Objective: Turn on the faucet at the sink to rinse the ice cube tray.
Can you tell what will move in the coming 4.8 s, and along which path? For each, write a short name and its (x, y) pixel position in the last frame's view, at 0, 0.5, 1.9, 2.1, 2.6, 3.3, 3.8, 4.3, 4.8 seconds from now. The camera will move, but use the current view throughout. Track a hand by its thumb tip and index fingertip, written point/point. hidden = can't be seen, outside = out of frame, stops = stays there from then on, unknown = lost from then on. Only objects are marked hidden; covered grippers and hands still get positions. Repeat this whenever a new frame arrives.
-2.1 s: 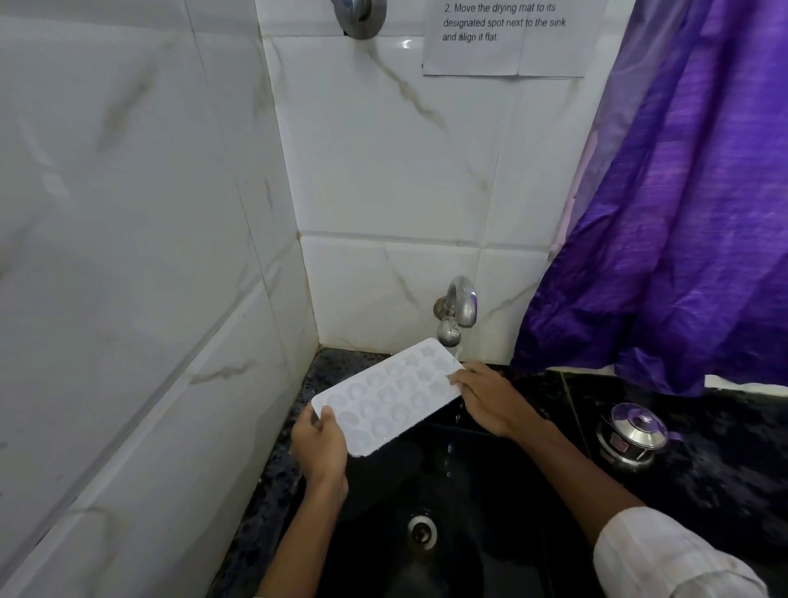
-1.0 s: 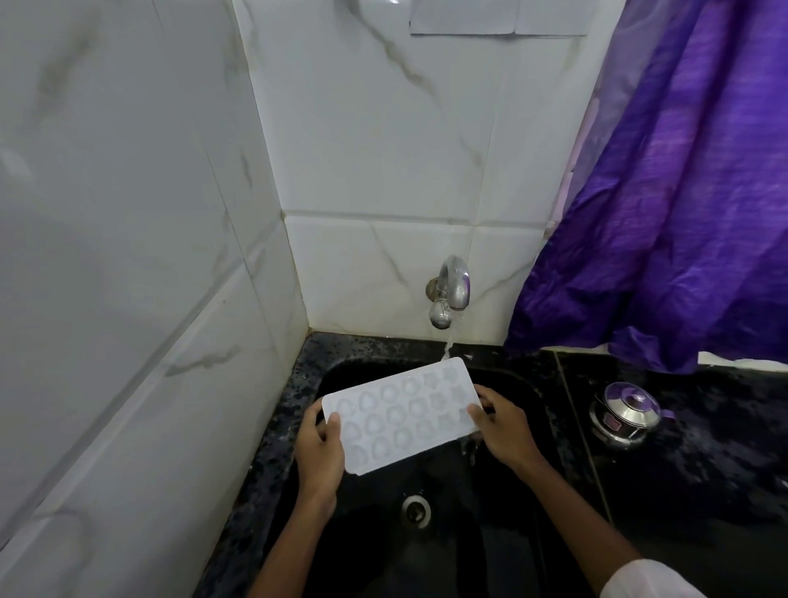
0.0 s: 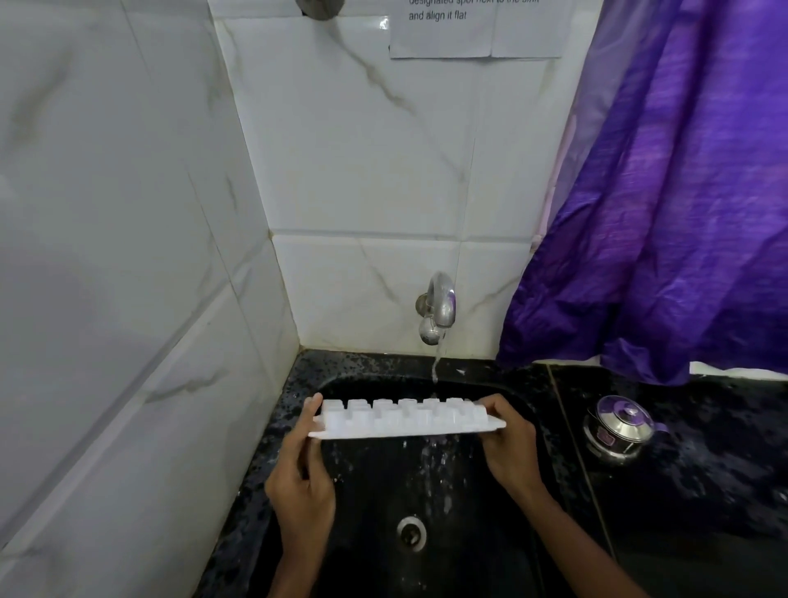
white ice cube tray: (406, 420) (400, 439) (394, 402) (393, 397) (392, 399) (393, 399) (385, 382) (385, 384) (389, 397)
left hand: (312, 432)/(318, 408) (329, 434)/(325, 413) (338, 417)/(338, 398) (338, 415)/(339, 394) (336, 414)/(334, 392) (337, 416)/(333, 397) (329, 405)/(322, 384) (331, 413)/(319, 390) (329, 423)/(321, 399)
right hand: (470, 420)/(472, 419) (470, 441)/(469, 429) (445, 380)/(437, 382) (439, 384)/(429, 380) (429, 388)/(425, 384) (433, 405)/(449, 382) (434, 389)/(445, 368) (426, 387)/(429, 377) (432, 397)/(437, 396)

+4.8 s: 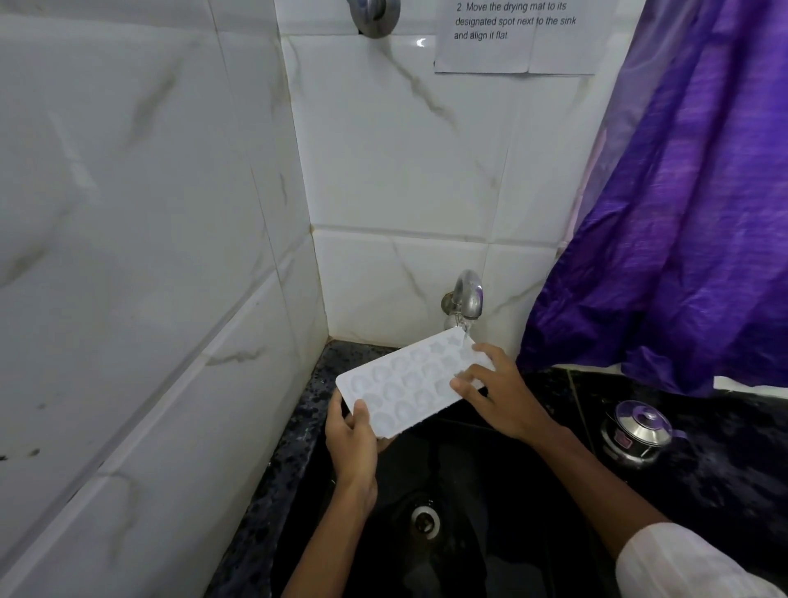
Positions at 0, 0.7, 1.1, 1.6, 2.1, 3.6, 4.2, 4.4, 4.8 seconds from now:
white ice cube tray: (415, 382) (424, 420) (426, 423) (432, 411) (443, 411) (451, 391) (443, 375) (440, 364) (442, 370)
left hand: (359, 401)/(352, 380) (362, 433)/(356, 412) (362, 433)/(360, 417) (363, 425)/(363, 419) (364, 422)/(367, 428) (393, 391)/(397, 383) (387, 384)/(387, 375) stops
right hand: (456, 385)/(459, 386) (496, 407)/(492, 399) (497, 425)/(499, 417) (502, 416)/(510, 415) (528, 417)/(516, 407) (473, 372)/(461, 371) (479, 357)/(472, 351) (487, 352)/(476, 351) (477, 361)/(456, 368)

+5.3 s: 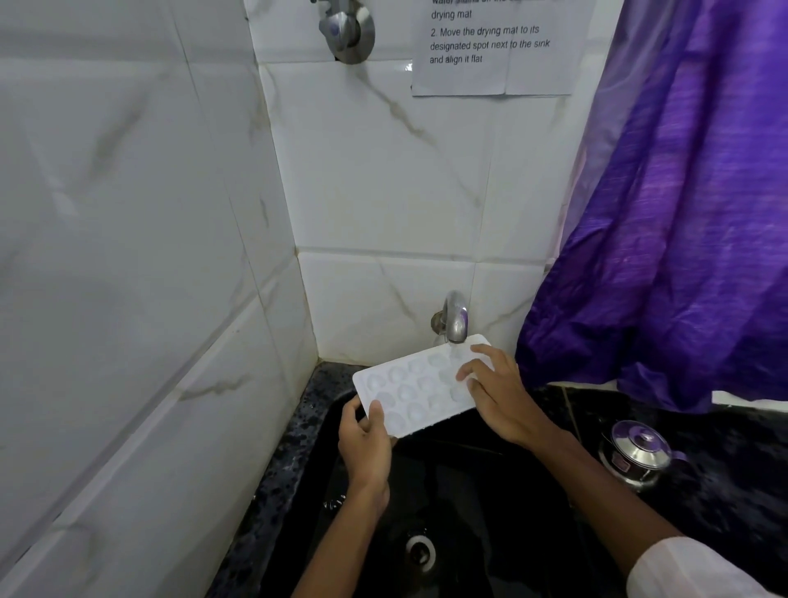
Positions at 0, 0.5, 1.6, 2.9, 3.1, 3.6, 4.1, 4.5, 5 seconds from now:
white ice cube tray: (430, 386) (428, 383) (441, 420) (452, 445) (447, 456) (414, 489) (446, 450) (442, 435) (441, 424)
left hand: (374, 402)/(371, 394) (374, 405)/(369, 399) (378, 433)/(377, 422) (368, 441)/(355, 423) (370, 457)/(353, 447) (390, 499)/(396, 487) (366, 458)/(376, 456) (384, 452)/(393, 443) (390, 430)/(397, 422)
right hand: (473, 377)/(457, 380) (457, 384)/(447, 390) (505, 399)/(511, 388) (513, 466)/(511, 438) (501, 503)/(500, 477) (481, 474)/(487, 469) (481, 430)/(500, 418) (486, 426)/(508, 419) (469, 395)/(455, 393)

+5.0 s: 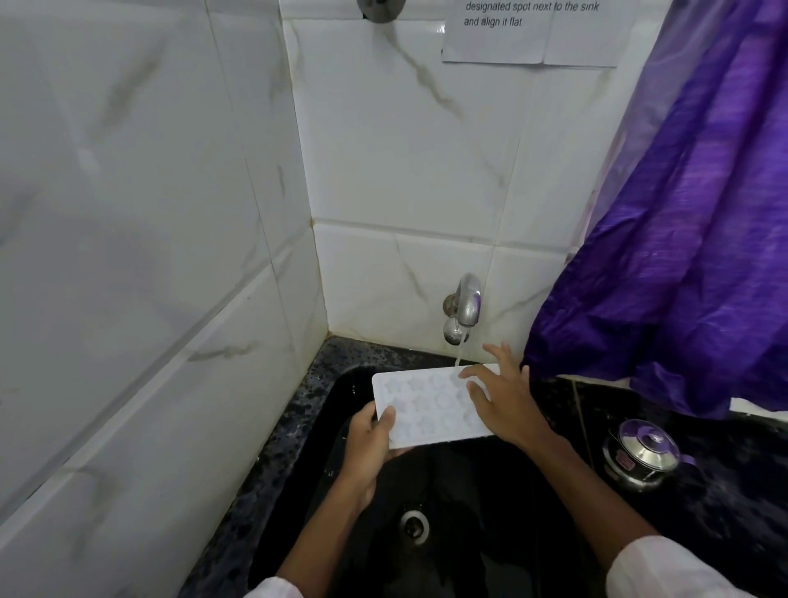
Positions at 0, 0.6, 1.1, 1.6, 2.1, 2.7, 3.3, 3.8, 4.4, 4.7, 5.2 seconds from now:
white ice cube tray: (445, 406) (438, 397) (434, 382) (438, 379) (431, 367) (436, 363) (441, 388) (426, 414) (403, 430) (402, 448) (425, 453)
left hand: (392, 408)/(400, 400) (385, 399)/(393, 390) (382, 389)/(388, 377) (383, 384)/(388, 374) (378, 379)/(381, 368) (381, 374)/(385, 362) (381, 392)/(387, 381) (367, 421)/(372, 412) (342, 441)/(350, 429) (338, 460)/(345, 448) (358, 461)/(359, 451)
right hand: (475, 380)/(461, 377) (470, 372)/(455, 372) (473, 364)/(452, 372) (471, 369)/(450, 375) (481, 369)/(463, 371) (472, 370)/(456, 370) (510, 376)/(507, 368) (497, 402)/(489, 395) (474, 419)/(465, 411) (471, 442)/(466, 433) (492, 457)/(496, 450)

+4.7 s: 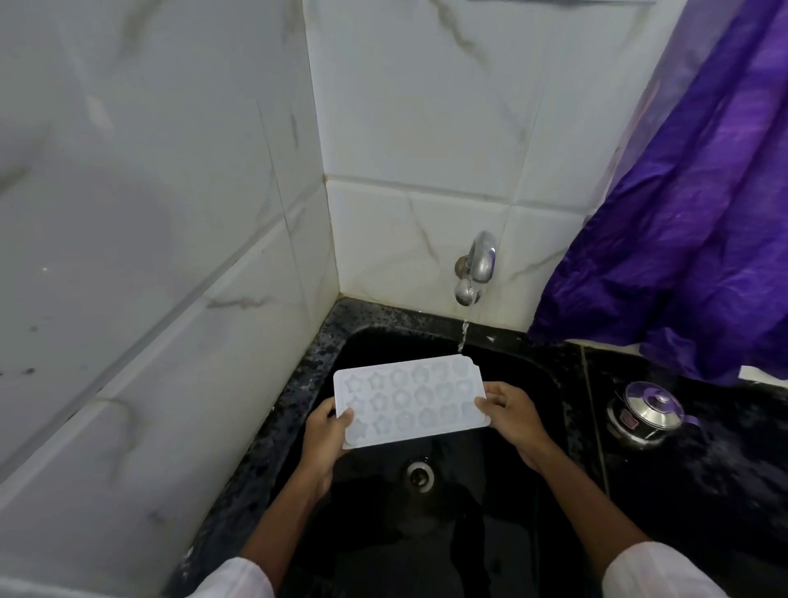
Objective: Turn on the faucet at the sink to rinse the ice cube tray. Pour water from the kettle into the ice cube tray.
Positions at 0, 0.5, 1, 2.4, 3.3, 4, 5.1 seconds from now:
white ice cube tray: (411, 402) (433, 407) (445, 384) (409, 398) (444, 397) (478, 452) (693, 545)
left hand: (350, 411)/(356, 400) (368, 413)/(370, 403) (372, 384)/(376, 369) (342, 403)/(343, 395) (373, 374)/(376, 365) (406, 432)/(405, 413) (609, 524)/(607, 498)
right hand: (478, 399)/(474, 390) (498, 413)/(503, 407) (511, 398)/(513, 390) (479, 369)/(461, 374) (518, 418)/(518, 413) (561, 465)/(566, 466) outside

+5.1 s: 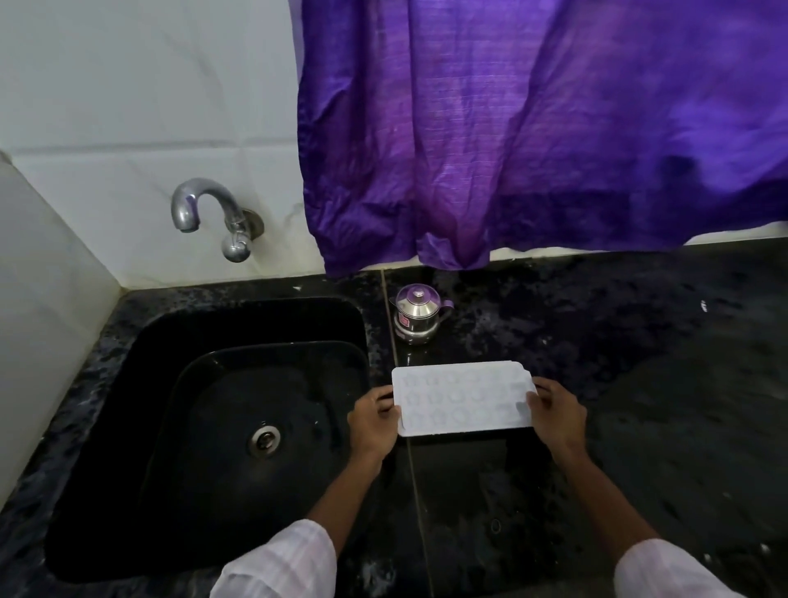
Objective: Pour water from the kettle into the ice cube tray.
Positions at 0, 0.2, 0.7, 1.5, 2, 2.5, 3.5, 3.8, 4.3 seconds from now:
small steel kettle: (419, 313) (419, 313) (419, 313) (421, 309) (436, 299) (457, 353) (437, 350) (443, 349) (461, 348)
left hand: (393, 410)/(392, 390) (395, 410)/(395, 390) (388, 356)/(393, 346) (413, 322)/(409, 311) (409, 330)/(406, 313) (379, 399)/(383, 385) (387, 411)/(393, 392) (386, 412)/(390, 394) (390, 413)/(398, 395)
right hand: (532, 393)/(532, 382) (534, 394)/(536, 385) (492, 334)/(495, 321) (442, 298)/(447, 317) (454, 277)/(470, 292) (455, 332)/(489, 335) (423, 345)/(450, 339) (429, 343)/(456, 337) (448, 344)/(476, 337)

